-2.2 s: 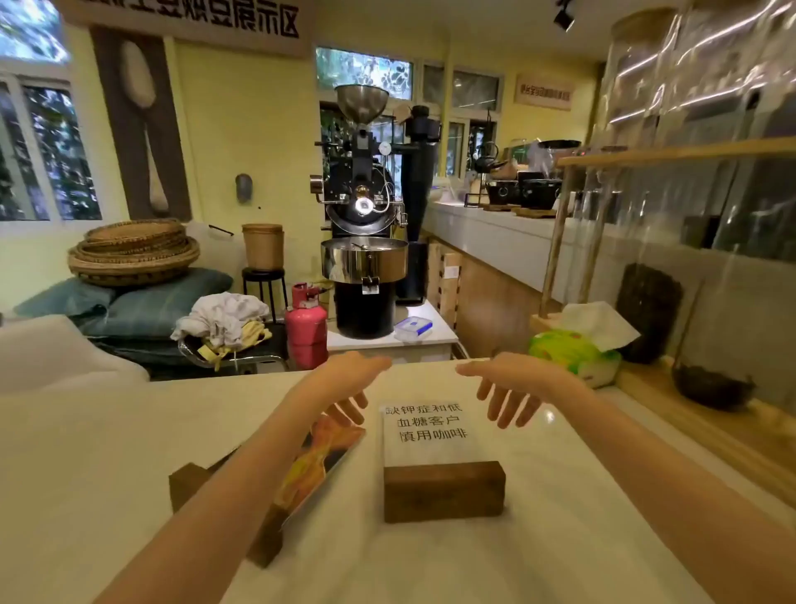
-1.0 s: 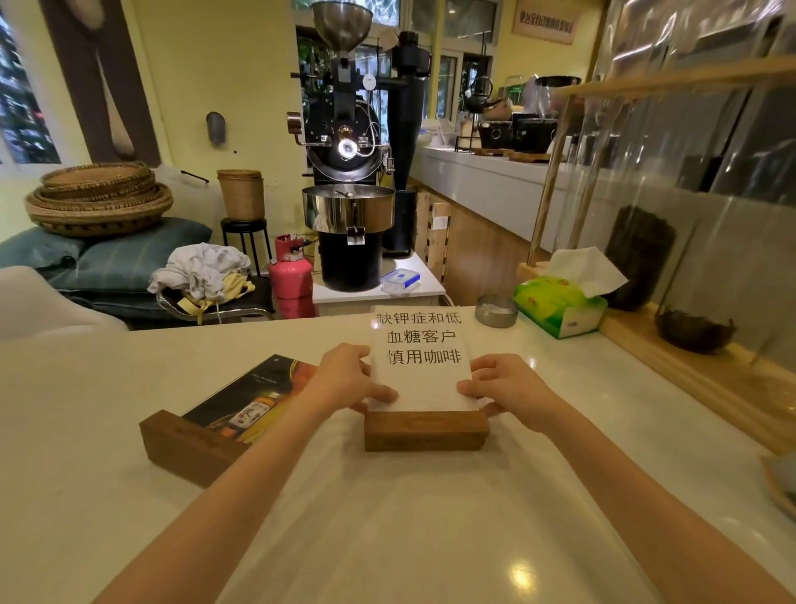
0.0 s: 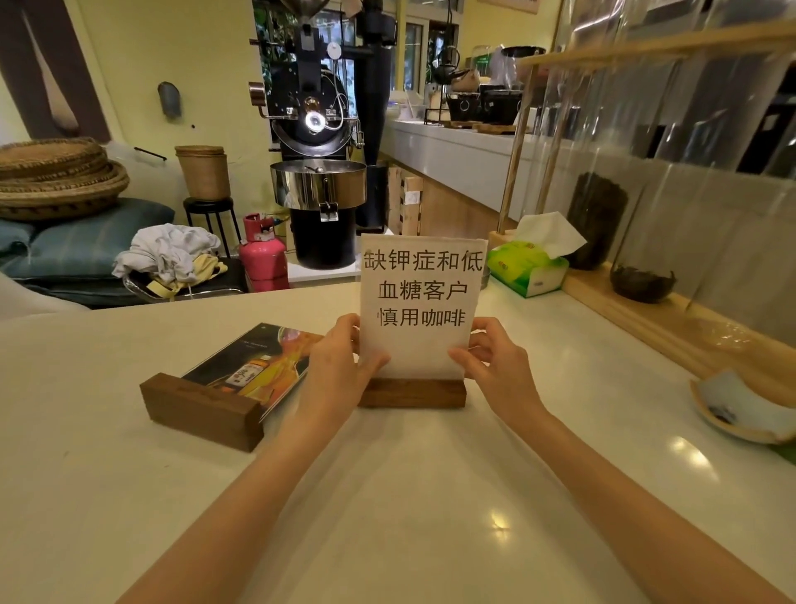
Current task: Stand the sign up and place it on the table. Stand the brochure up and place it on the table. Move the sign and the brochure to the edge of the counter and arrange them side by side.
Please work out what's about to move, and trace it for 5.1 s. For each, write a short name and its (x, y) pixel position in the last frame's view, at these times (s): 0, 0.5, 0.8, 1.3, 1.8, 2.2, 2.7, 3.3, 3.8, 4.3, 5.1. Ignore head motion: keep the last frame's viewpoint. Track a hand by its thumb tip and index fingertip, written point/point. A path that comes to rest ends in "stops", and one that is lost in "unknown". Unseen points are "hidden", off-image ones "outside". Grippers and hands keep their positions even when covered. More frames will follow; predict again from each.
black and orange brochure with wooden base: (245, 380) (245, 380) (245, 380) (245, 380) (243, 382) (241, 371) (236, 337) (207, 354) (202, 358) (198, 359) (243, 342)
left hand: (387, 348)/(365, 317) (386, 357)/(363, 332) (374, 334)/(354, 317) (233, 305)/(240, 319) (216, 369)/(213, 369) (212, 364)/(211, 359) (202, 345)/(197, 320) (180, 370)/(164, 347) (174, 376)/(160, 352) (219, 391)/(143, 320) (271, 376)/(194, 306)
right hand: (452, 345)/(463, 326) (452, 352)/(464, 331) (445, 350)/(481, 310) (302, 345)/(300, 346) (271, 385)/(282, 391) (269, 374)/(284, 372) (264, 344)/(284, 329) (245, 376)/(264, 349) (243, 379)/(263, 351) (375, 369)/(377, 354) (449, 365)/(455, 335)

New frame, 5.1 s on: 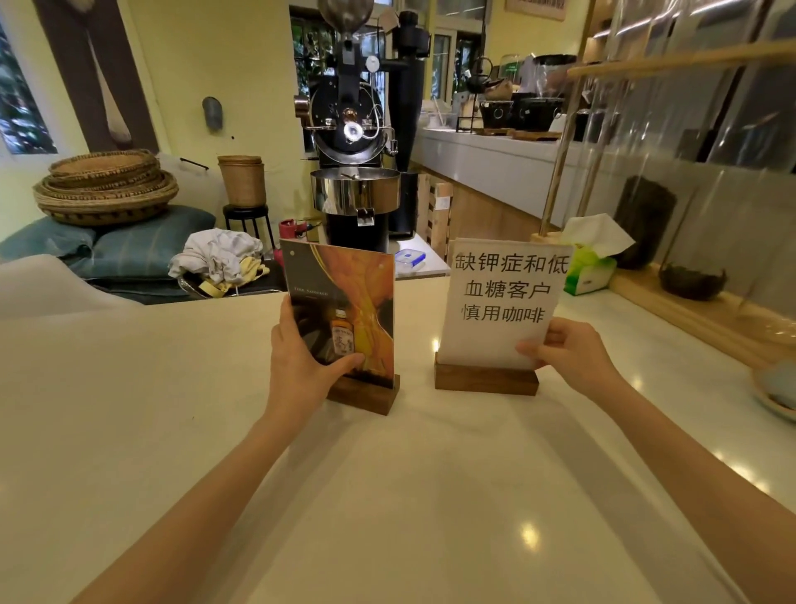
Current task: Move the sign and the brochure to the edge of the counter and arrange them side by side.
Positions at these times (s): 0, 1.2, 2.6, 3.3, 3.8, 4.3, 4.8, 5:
white text sign with wooden base: (501, 316) (710, 307) (735, 303) (731, 311) stops
black and orange brochure with wooden base: (343, 324) (587, 267) (639, 261) (652, 257) (656, 255) (660, 251) (667, 250) (667, 249)
left hand: (364, 355)/(299, 293) (591, 294)/(545, 245) (639, 305)/(604, 243) (645, 313)/(611, 291) (645, 309)/(624, 301) (652, 307)/(628, 294) stops
right hand: (520, 349)/(522, 324) (733, 334)/(741, 306) (759, 302)/(770, 280) (675, 215)/(674, 220) (673, 213)/(677, 219) (683, 214)/(682, 215) (688, 211)/(692, 211) (690, 210)/(692, 213)

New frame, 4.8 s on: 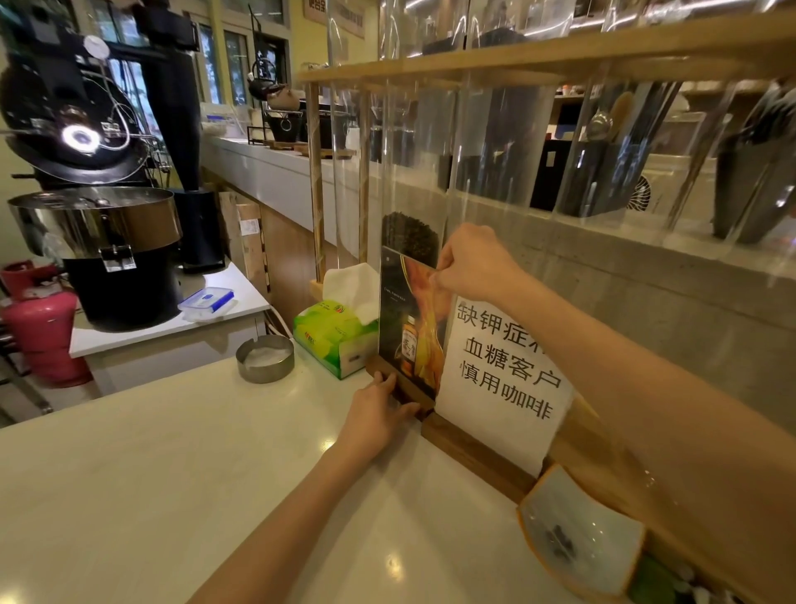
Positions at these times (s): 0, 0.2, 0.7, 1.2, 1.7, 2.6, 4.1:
left hand: (422, 400)/(401, 373) (421, 398)/(401, 372) (421, 399)/(402, 374) (434, 429)/(441, 411) (439, 420)/(443, 404) (447, 418)/(448, 400) (431, 411)/(433, 400)
right hand: (429, 275)/(435, 273) (432, 274)/(437, 275) (424, 273)/(443, 287) (488, 322)/(493, 312) (499, 325)/(501, 308) (482, 300)/(501, 307) (430, 276)/(448, 289)

